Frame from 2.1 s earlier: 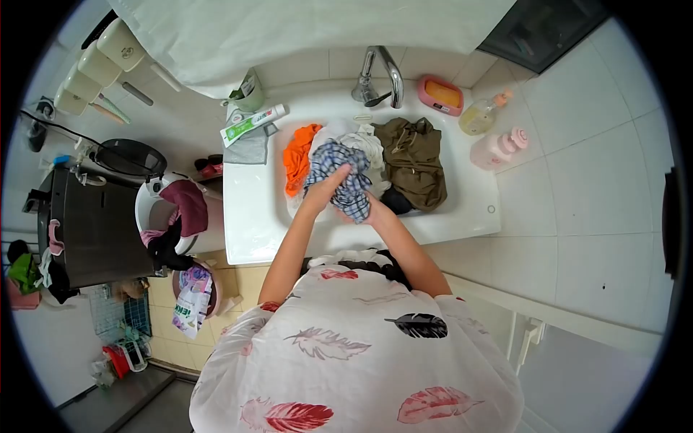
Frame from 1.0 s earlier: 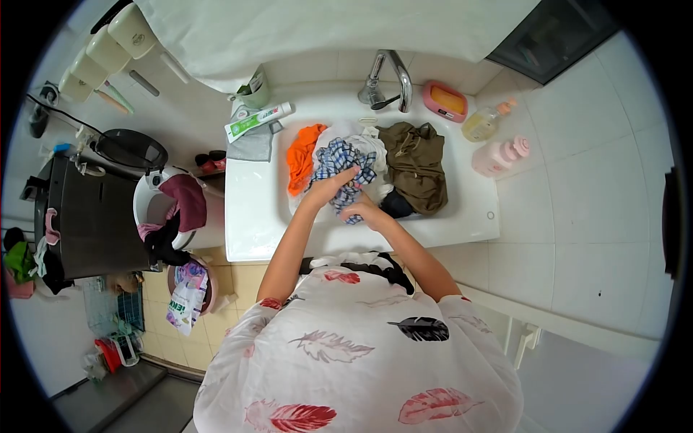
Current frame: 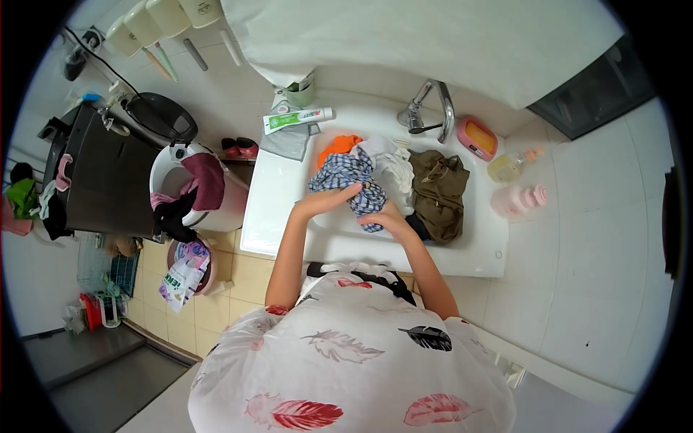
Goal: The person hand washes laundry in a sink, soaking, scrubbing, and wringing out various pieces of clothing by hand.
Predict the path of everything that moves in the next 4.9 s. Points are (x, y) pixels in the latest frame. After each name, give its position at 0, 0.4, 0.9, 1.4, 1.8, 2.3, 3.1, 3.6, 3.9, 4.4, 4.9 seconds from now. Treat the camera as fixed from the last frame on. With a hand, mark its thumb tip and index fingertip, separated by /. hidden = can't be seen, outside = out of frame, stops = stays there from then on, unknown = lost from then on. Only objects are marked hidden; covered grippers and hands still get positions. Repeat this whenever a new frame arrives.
blue plaid garment: (349, 182) (290, 178) (284, 181) stops
orange garment: (339, 146) (339, 146) (339, 146) (339, 146) (349, 179) (374, 193) (399, 191) (374, 192) (364, 193) (363, 192) (374, 190)
left hand: (357, 189)/(358, 192) (300, 215)/(300, 224) (308, 206)/(303, 209) (328, 210)/(328, 200) (342, 219)/(342, 198) (355, 202)/(350, 190) (354, 188)/(360, 179) (355, 208)/(360, 188) (352, 201)/(355, 190) (355, 195)/(356, 182) (342, 175)/(341, 174)
right hand: (361, 221)/(361, 192) (295, 198)/(303, 177) (352, 182)/(352, 173) (334, 201)/(332, 193) (370, 214)/(364, 214) (398, 212)/(392, 205) (445, 203)/(450, 199) (382, 205)/(388, 191) (367, 207)/(374, 189) (372, 189)/(375, 177) (399, 193)/(401, 188)

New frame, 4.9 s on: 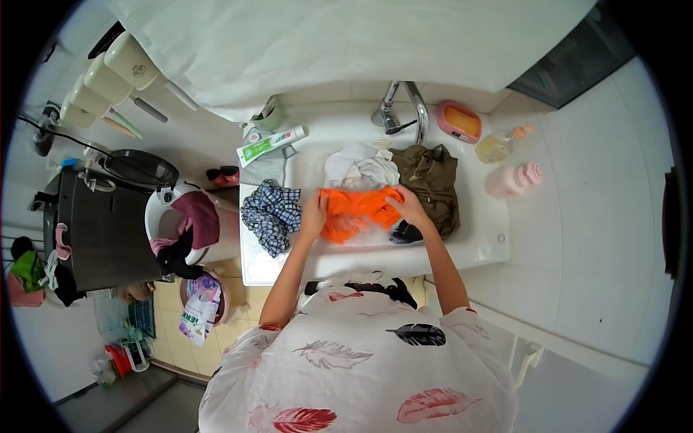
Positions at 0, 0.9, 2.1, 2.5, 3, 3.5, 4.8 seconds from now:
orange garment: (356, 211) (354, 178) (351, 210) (359, 208) (354, 204) (357, 192) (356, 200)
left hand: (325, 195)/(324, 193) (296, 139)/(299, 134) (341, 205)/(335, 199) (342, 193)/(340, 191) (366, 205)/(362, 178) (363, 184)/(362, 167) (344, 186)/(360, 175)
right hand: (386, 200)/(388, 193) (427, 164)/(431, 157) (355, 205)/(359, 200) (360, 198)/(359, 192) (361, 199)/(358, 191) (349, 227)/(373, 185) (366, 217)/(377, 202)

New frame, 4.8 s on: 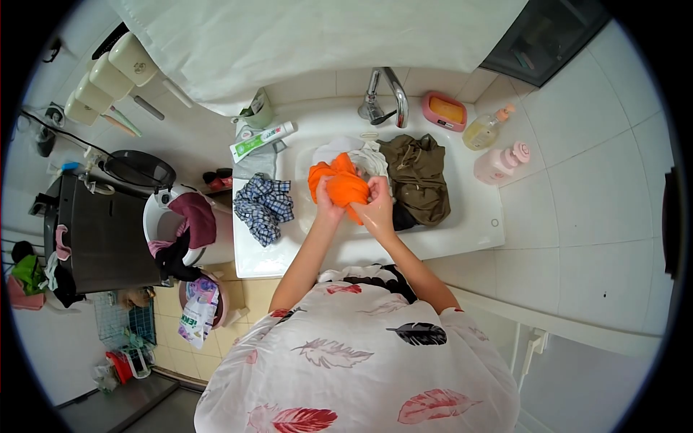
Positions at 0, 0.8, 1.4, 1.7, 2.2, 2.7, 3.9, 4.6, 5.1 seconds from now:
orange garment: (343, 186) (324, 189) (333, 180) (342, 188) (342, 194) (340, 210) (343, 193) (345, 189) (323, 187)
left hand: (331, 173)/(346, 163) (331, 179)/(332, 174) (339, 186)/(337, 171) (344, 196)/(351, 183) (348, 194)/(352, 179) (344, 199)/(353, 199) (345, 197)/(347, 178) (347, 195)/(347, 178) (321, 180)/(320, 171)
right hand: (352, 200)/(362, 185) (356, 205)/(357, 178) (346, 225)/(341, 215) (351, 238)/(342, 231) (364, 185)/(357, 179) (344, 169)/(342, 165) (352, 171)/(347, 178) (351, 175)/(358, 169) (334, 215)/(352, 180)

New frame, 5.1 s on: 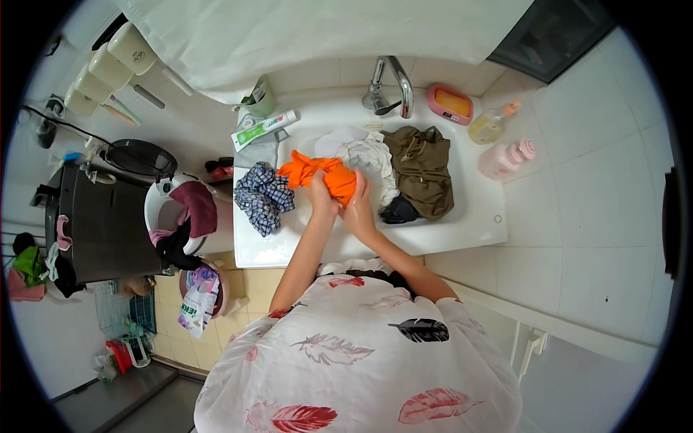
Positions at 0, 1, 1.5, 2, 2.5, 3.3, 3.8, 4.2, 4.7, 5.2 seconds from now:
orange garment: (325, 176) (339, 176) (347, 175) (300, 167) (230, 218) (231, 208) (243, 232) stops
left hand: (322, 170)/(321, 161) (338, 183)/(344, 164) (354, 180)/(351, 162) (309, 173)/(302, 163) (233, 211)/(216, 215) (241, 203)/(230, 201) (274, 321)/(262, 323) (274, 362)/(273, 353) (300, 285)/(306, 274) (334, 181)/(333, 168)
right hand: (335, 206)/(354, 171) (347, 229)/(343, 222) (362, 182)/(346, 182) (331, 183)/(320, 185) (319, 200)/(316, 198) (339, 194)/(340, 190) (351, 203)/(352, 202) (352, 201)/(352, 201) (352, 167)/(348, 151) (353, 199)/(354, 184)

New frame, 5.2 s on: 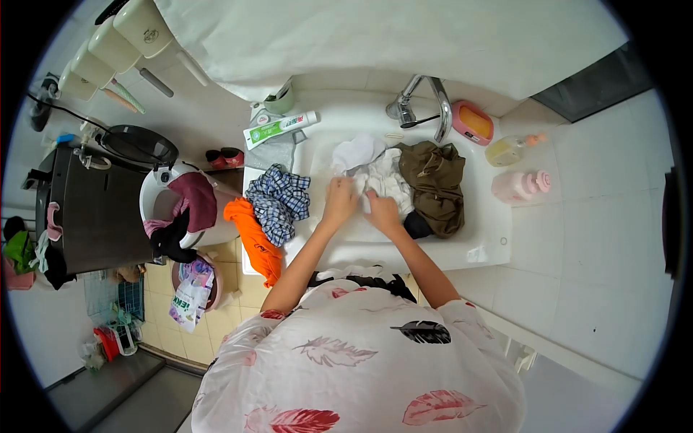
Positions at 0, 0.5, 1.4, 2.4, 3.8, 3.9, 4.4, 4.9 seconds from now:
white printed T-shirt: (356, 155) (363, 157) (352, 159) (348, 177) (408, 142) (413, 149) (402, 148) (400, 179)
cream white garment: (384, 179) (382, 198) (385, 184) (366, 160) stops
left hand: (353, 193)/(353, 179) (347, 219)/(347, 203) (355, 214)/(349, 189) (357, 201)/(359, 201) (400, 161)/(382, 117) (390, 167)/(368, 137) (327, 138)/(324, 126) (314, 166)/(322, 168)
right hand: (368, 211)/(371, 197) (358, 241)/(361, 223) (373, 218)/(380, 206) (359, 225)/(364, 213) (461, 136)/(448, 129) (457, 137)/(446, 131) (483, 116)/(479, 112) (483, 169)/(478, 162)

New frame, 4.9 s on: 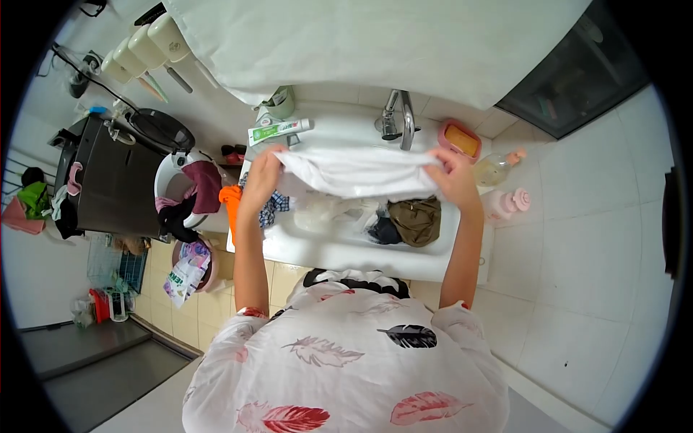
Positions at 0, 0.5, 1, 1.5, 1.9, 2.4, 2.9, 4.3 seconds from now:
white printed T-shirt: (357, 176) (345, 207) (345, 203) (348, 192) (346, 194) (346, 200) (340, 200) (341, 188)
left hand: (276, 155)/(286, 159) (296, 191)/(301, 182) (337, 219)/(333, 195) (337, 198)/(336, 183) (332, 198)/(334, 180) (321, 220)/(324, 219) (316, 172)/(307, 153) (286, 162)/(287, 156)
right hand: (425, 167)/(423, 161) (381, 194)/(383, 182) (352, 217)/(352, 194) (349, 191)/(349, 174) (356, 192)/(357, 173) (365, 231)/(356, 221) (359, 192)/(364, 178) (403, 164)/(403, 157)

